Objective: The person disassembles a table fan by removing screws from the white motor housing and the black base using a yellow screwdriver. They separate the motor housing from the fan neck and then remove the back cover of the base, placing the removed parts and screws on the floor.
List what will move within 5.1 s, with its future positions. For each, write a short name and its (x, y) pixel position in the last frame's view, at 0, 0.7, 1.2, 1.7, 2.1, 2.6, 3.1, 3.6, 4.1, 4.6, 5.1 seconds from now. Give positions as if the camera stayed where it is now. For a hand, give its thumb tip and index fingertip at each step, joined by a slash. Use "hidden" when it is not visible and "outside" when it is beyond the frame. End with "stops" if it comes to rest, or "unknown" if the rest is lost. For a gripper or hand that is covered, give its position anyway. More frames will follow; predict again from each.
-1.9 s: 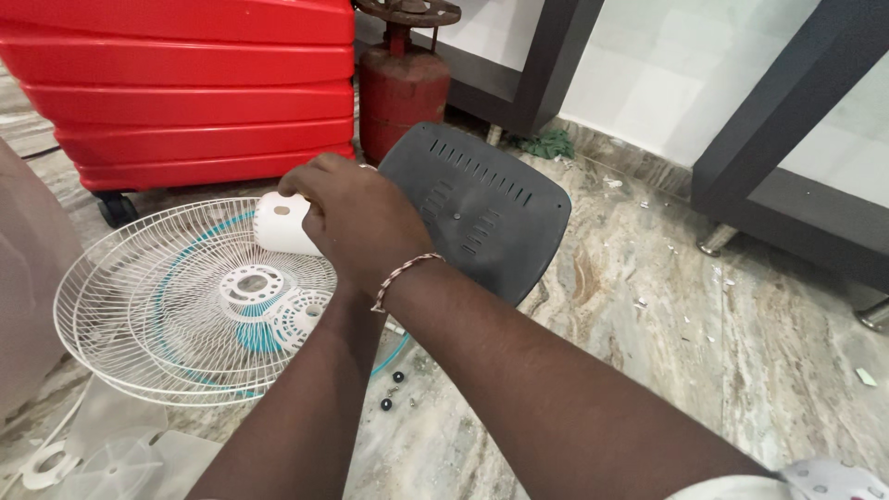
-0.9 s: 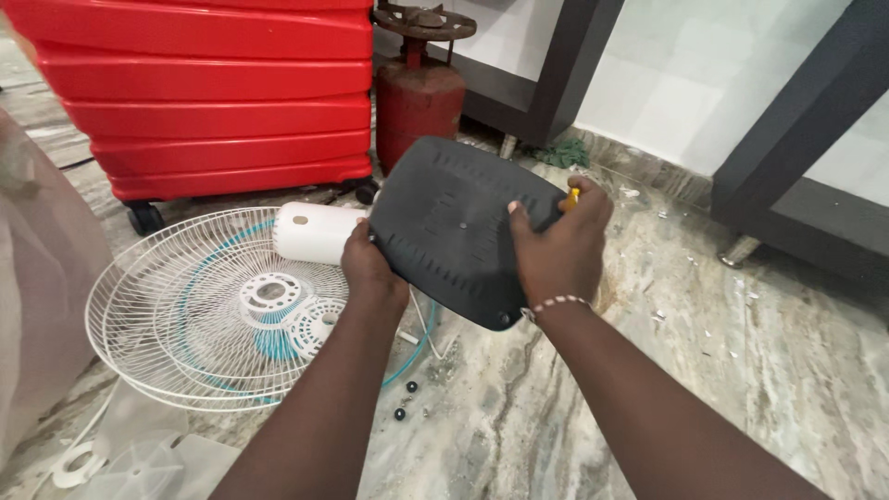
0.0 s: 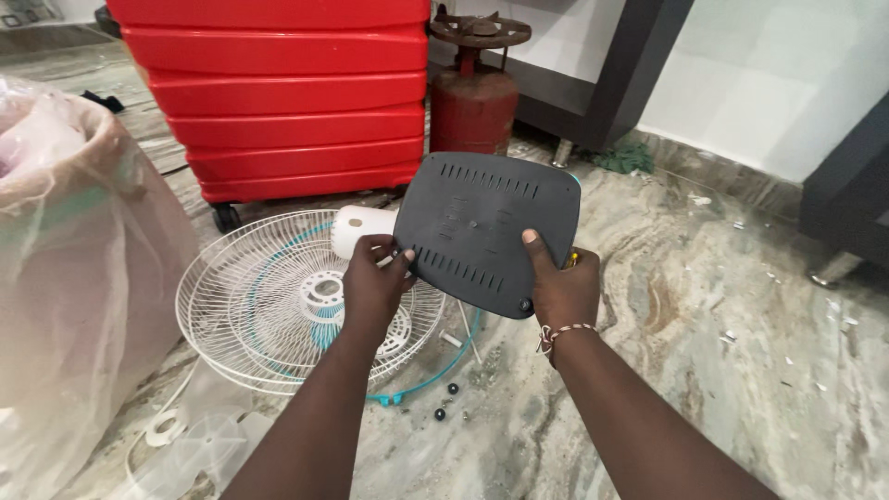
black and teal fan base: (479, 228) (476, 252) (507, 256) (512, 280) (505, 295) (494, 280) (493, 273) (497, 264) (499, 261) (516, 271) (512, 276)
yellow screwdriver: (572, 258) (569, 263) (607, 271) (610, 287) (601, 298) (586, 331) (595, 328) (546, 306) (538, 297) (548, 362) (523, 308)
small black rubber foot: (396, 251) hidden hidden hidden hidden hidden hidden hidden hidden (474, 395) (474, 395)
left hand: (411, 251)/(393, 241) (403, 287)/(397, 294) (456, 300)/(452, 301) (471, 390)/(474, 380) (481, 395)/(483, 371) (525, 320)/(517, 315) (532, 315)/(523, 313) (534, 310)/(525, 311) (530, 306)/(538, 325) (540, 372)/(537, 366) (506, 303)/(509, 318)
right hand: (526, 233)/(563, 252) (514, 251)/(566, 260) (552, 256)/(599, 265) (557, 280)/(600, 280) (549, 296)/(589, 288) (569, 289)/(578, 286) (607, 279)/(583, 274) (542, 260)/(533, 258) (525, 259)/(529, 255) (588, 260)/(553, 253) (587, 266)/(544, 260)

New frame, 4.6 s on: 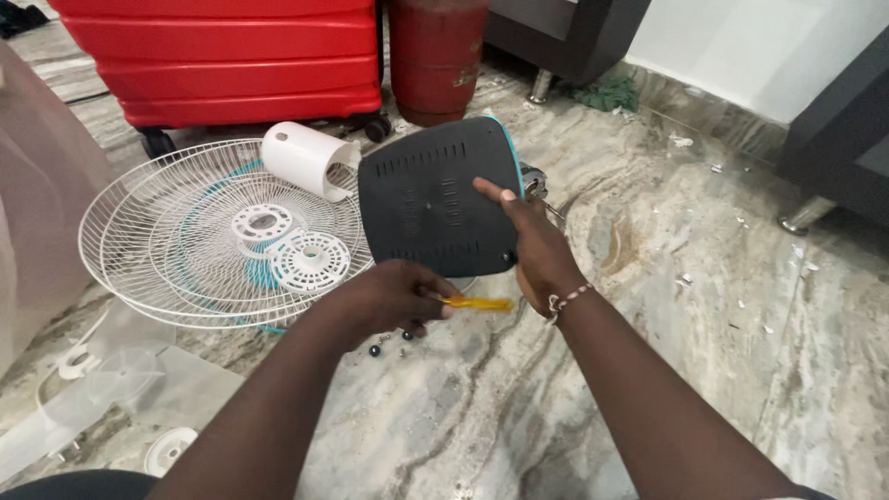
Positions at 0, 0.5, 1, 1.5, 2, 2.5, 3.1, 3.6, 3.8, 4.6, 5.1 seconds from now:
black and teal fan base: (433, 201) (427, 207) (421, 206) (449, 187) (452, 174) (456, 176) (452, 177) (453, 179) (452, 180) (447, 183) (442, 183)
yellow screwdriver: (465, 301) (439, 243) (437, 241) (465, 220) (442, 244) (433, 230) (440, 235) (439, 236) (439, 237) (445, 239) (443, 244)
left hand: (453, 311)/(455, 305) (419, 237)/(424, 253) (432, 258)/(435, 257) (454, 246)/(455, 230) (436, 256)/(436, 240) (425, 241)/(433, 221) (437, 245)/(444, 225) (432, 247)/(441, 228) (431, 248)/(438, 230) (431, 247)/(436, 236) (436, 239)/(425, 247)
right hand: (510, 190)/(479, 184) (506, 197)/(467, 190) (475, 226)/(497, 188) (495, 186)/(506, 189) (484, 175)/(505, 174) (492, 173)/(510, 174) (489, 175)/(506, 176) (491, 176)/(507, 175) (490, 177)/(509, 177) (483, 178)/(510, 182) (471, 180)/(495, 183)

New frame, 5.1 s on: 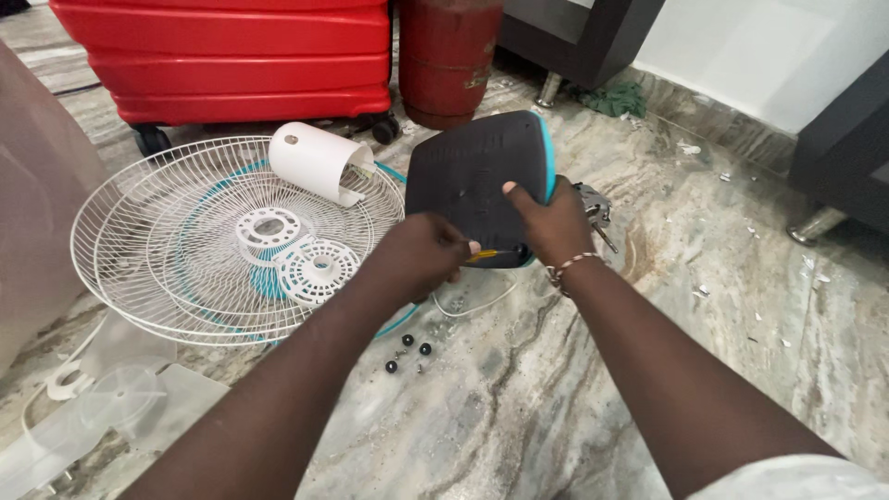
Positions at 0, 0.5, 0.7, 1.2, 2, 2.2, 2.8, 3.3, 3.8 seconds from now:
yellow screwdriver: (481, 254) (476, 248) (469, 247) (464, 242) (463, 239) (465, 243) (462, 238) (446, 228) (454, 228)
left hand: (475, 250)/(460, 257) (468, 242)/(445, 248) (472, 231)/(449, 247) (463, 226)/(444, 245) (458, 225)/(436, 235) (468, 224)/(437, 241) (470, 217)/(446, 237) (449, 241)/(438, 229) (470, 209)/(447, 209)
right hand: (507, 186)/(527, 189) (498, 184)/(529, 191) (498, 184)/(528, 190) (494, 181)/(527, 190) (490, 181)/(535, 186) (488, 181)/(533, 185) (490, 182)/(534, 188) (487, 178)/(536, 180) (483, 177)/(532, 182)

